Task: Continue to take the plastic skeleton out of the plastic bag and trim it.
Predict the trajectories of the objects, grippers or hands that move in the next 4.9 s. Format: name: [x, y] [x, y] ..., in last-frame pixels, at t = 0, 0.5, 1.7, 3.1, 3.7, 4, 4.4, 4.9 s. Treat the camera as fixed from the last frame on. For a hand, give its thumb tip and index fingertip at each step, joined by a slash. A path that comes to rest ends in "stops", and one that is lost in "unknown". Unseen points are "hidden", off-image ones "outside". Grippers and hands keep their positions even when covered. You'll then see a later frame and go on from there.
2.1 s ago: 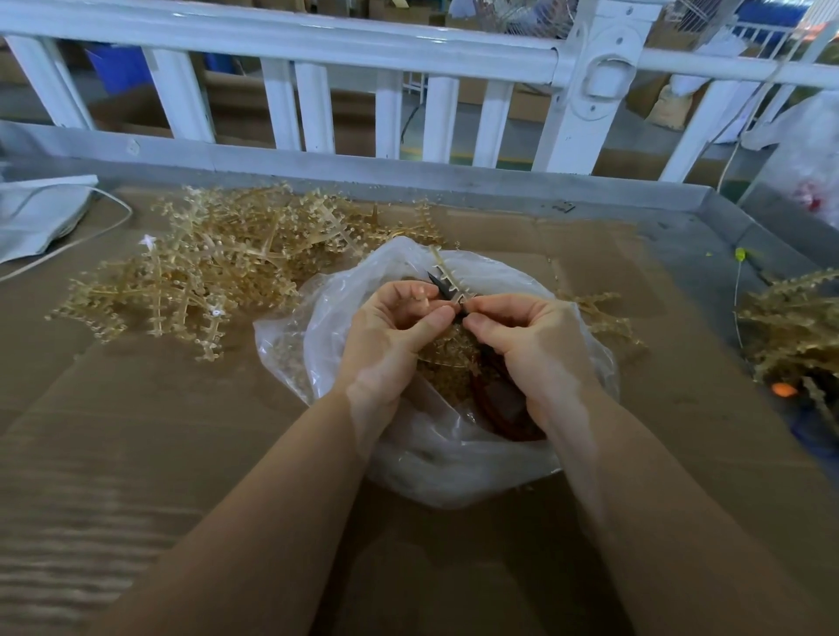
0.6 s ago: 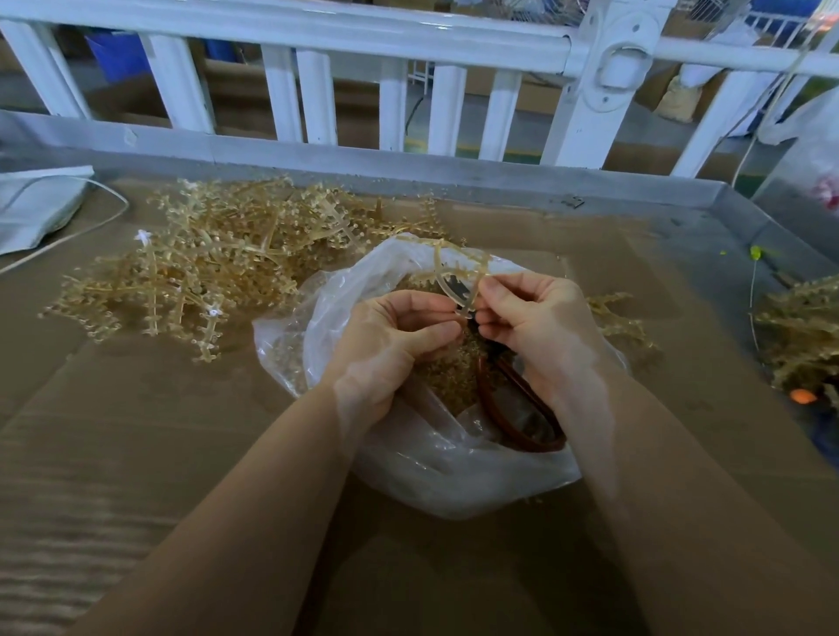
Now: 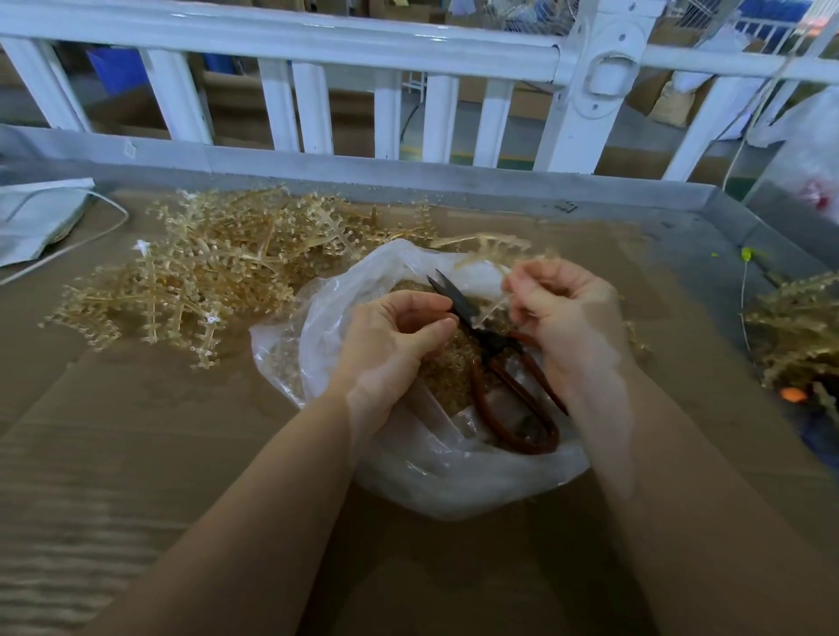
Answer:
gold plastic branch skeleton: [498, 262] [556, 296] [575, 310] [608, 319] stops
gold plastic branch skeleton: hidden hidden [407, 242] [443, 260] [442, 294] [429, 309] stops
left hand: [454, 324]/[452, 306] [368, 261]/[356, 237] [425, 282]/[423, 268] [424, 268]/[415, 249] [463, 272]/[460, 284] [439, 295]/[436, 297] [430, 305]/[428, 299] [425, 308]/[428, 309]
right hand: [506, 276]/[507, 270] [570, 300]/[597, 279] [588, 316]/[581, 310] [468, 286]/[487, 275] [436, 303]/[450, 290] [449, 310]/[467, 293] [500, 371]/[513, 328] [497, 359]/[497, 303]

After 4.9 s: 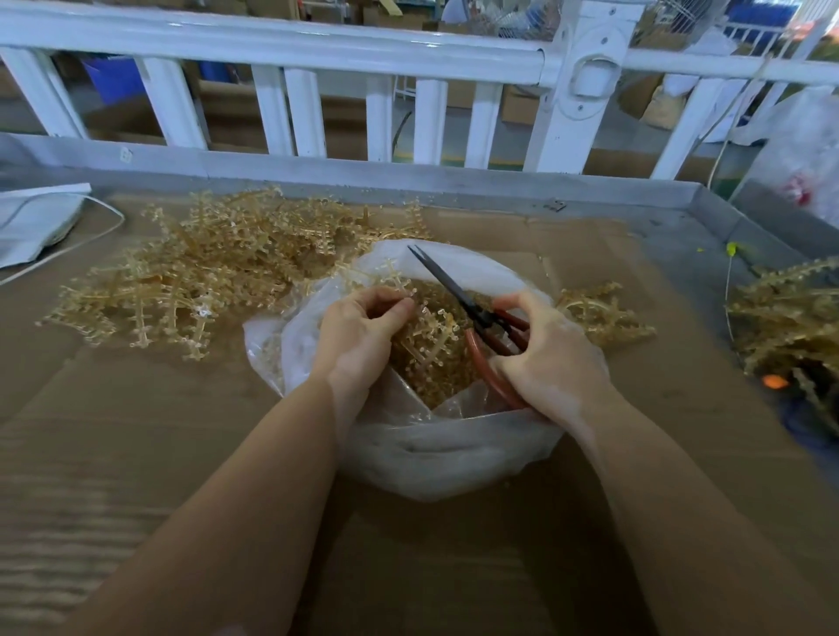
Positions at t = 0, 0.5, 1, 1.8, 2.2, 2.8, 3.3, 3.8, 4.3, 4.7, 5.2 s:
red-handled scissors: [488, 325] [514, 316] [484, 313] [483, 300] [470, 294] [485, 275] [487, 276] [484, 278] [487, 277] [489, 276] [472, 283]
gold plastic branch skeleton: [413, 307] [408, 296] [409, 297] [413, 299] [424, 303] [428, 298] [429, 301] [421, 290] [409, 289] [407, 290] [385, 276]
left hand: [414, 302]/[417, 302] [403, 291]/[404, 299] [396, 292]/[374, 263] [427, 338]/[411, 276] [421, 342]/[427, 279] [438, 338]/[447, 325] [440, 331]/[417, 319] [428, 315]/[419, 301] [432, 313]/[433, 306] [437, 307]/[439, 312] [444, 307]/[432, 299]
right hand: [485, 351]/[485, 296] [468, 337]/[504, 300] [445, 321]/[472, 296] [461, 307]/[471, 280] [440, 304]/[455, 275] [459, 294]/[473, 259] [460, 289]/[480, 255] [459, 292]/[480, 259] [460, 289]/[482, 259] [460, 290]/[481, 259] [449, 298]/[462, 265]

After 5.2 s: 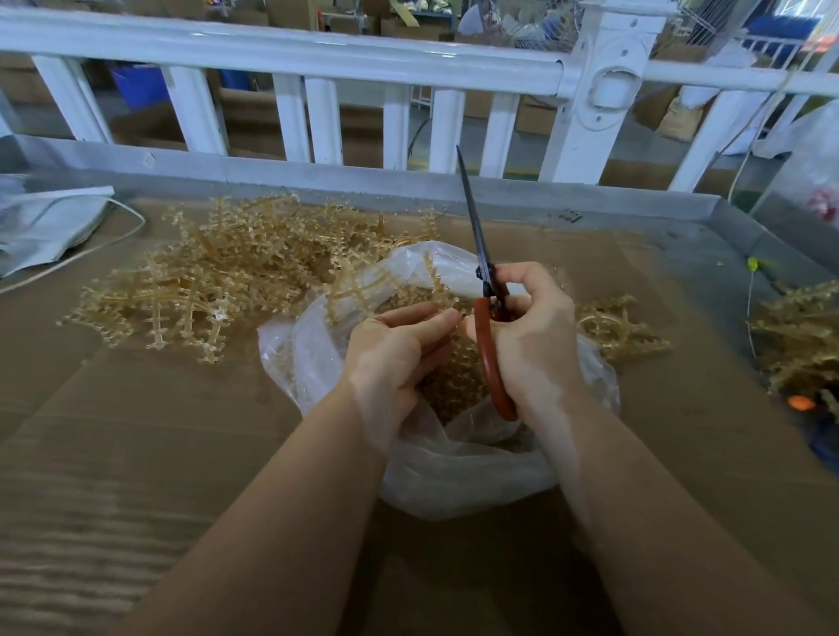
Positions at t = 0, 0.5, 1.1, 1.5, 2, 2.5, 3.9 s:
red-handled scissors: [490, 294] [491, 339] [481, 353] stops
gold plastic branch skeleton: [400, 285] [381, 282] [371, 280] stops
left hand: [459, 317]/[447, 308] [434, 316]/[418, 295] [421, 312]/[416, 293] [425, 317]/[424, 296] [426, 316]/[426, 295] [428, 316]/[422, 297] [433, 323]/[425, 301]
right hand: [465, 308]/[479, 275] [445, 351]/[484, 324] [442, 377]/[475, 348] [444, 374]/[475, 348] [443, 372]/[476, 347] [443, 370]/[477, 348] [445, 376]/[479, 353]

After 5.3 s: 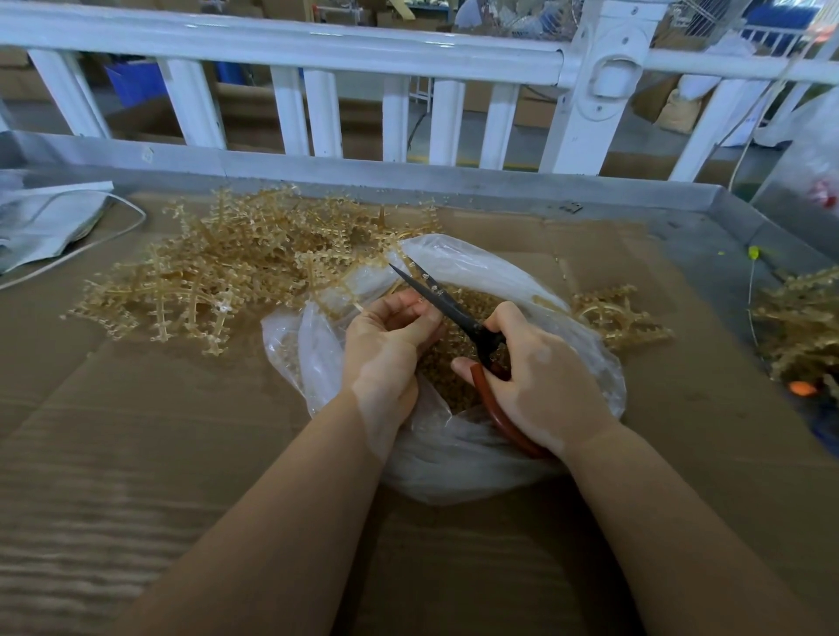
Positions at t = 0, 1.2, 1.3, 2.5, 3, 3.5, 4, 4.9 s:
left hand: [440, 314]/[429, 298] [425, 290]/[433, 291] [427, 295]/[431, 295] [426, 300]/[424, 301] [427, 300]/[423, 301] [428, 300]/[424, 301] [431, 301]/[426, 304] [414, 292]/[419, 244]

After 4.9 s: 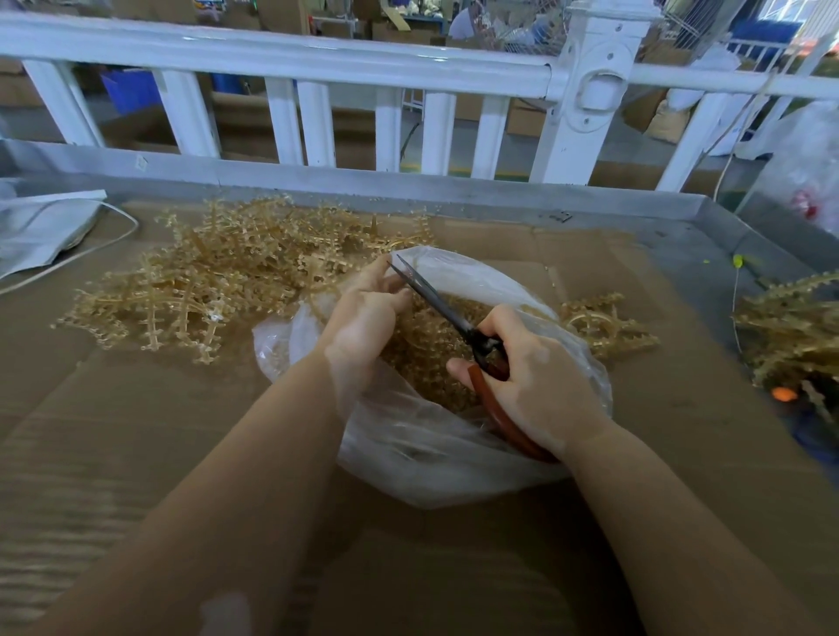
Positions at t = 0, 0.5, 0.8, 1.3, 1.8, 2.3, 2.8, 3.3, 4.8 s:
gold plastic branch skeleton: [351, 273] [338, 275] [346, 279] [352, 283] [371, 277] [372, 268] [373, 269] [378, 267] [382, 271]
left hand: [405, 301]/[409, 254] [423, 306]/[399, 257] [436, 322]/[409, 266] [437, 318]/[432, 327] [431, 303]/[422, 299] [415, 304]/[410, 302] [415, 309]/[414, 306] [422, 307]/[419, 302] [432, 316]/[432, 308]
right hand: [446, 365]/[479, 344] [446, 357]/[478, 338] [453, 347]/[482, 333] [446, 352]/[477, 331] [450, 348]/[477, 325] [440, 367]/[468, 341] stops

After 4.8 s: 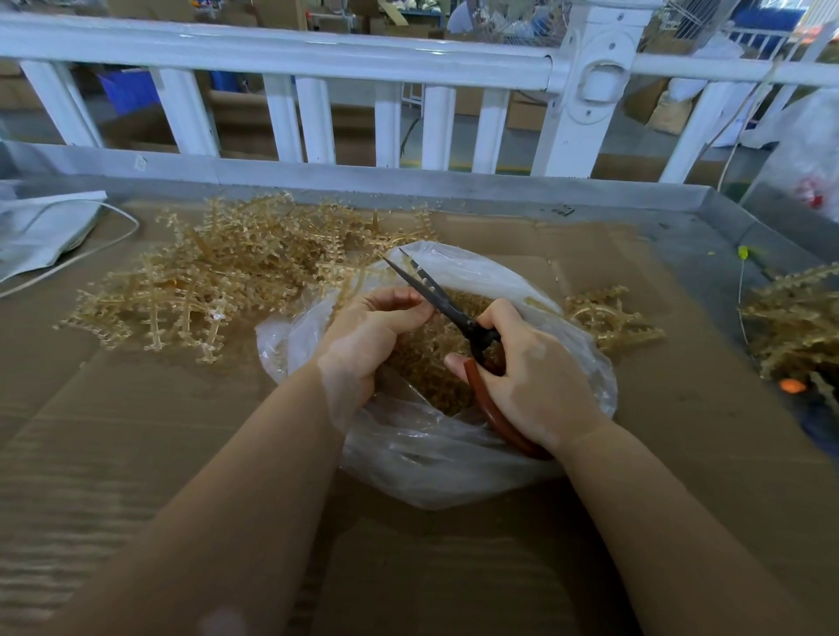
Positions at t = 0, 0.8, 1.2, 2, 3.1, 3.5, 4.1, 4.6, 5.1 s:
left hand: [435, 312]/[435, 304] [407, 293]/[411, 288] [411, 294]/[404, 296] [413, 303]/[407, 300] [422, 300]/[419, 300] [423, 301]/[420, 301] [415, 288]/[408, 296] [417, 293]/[413, 298] [415, 297]/[413, 299]

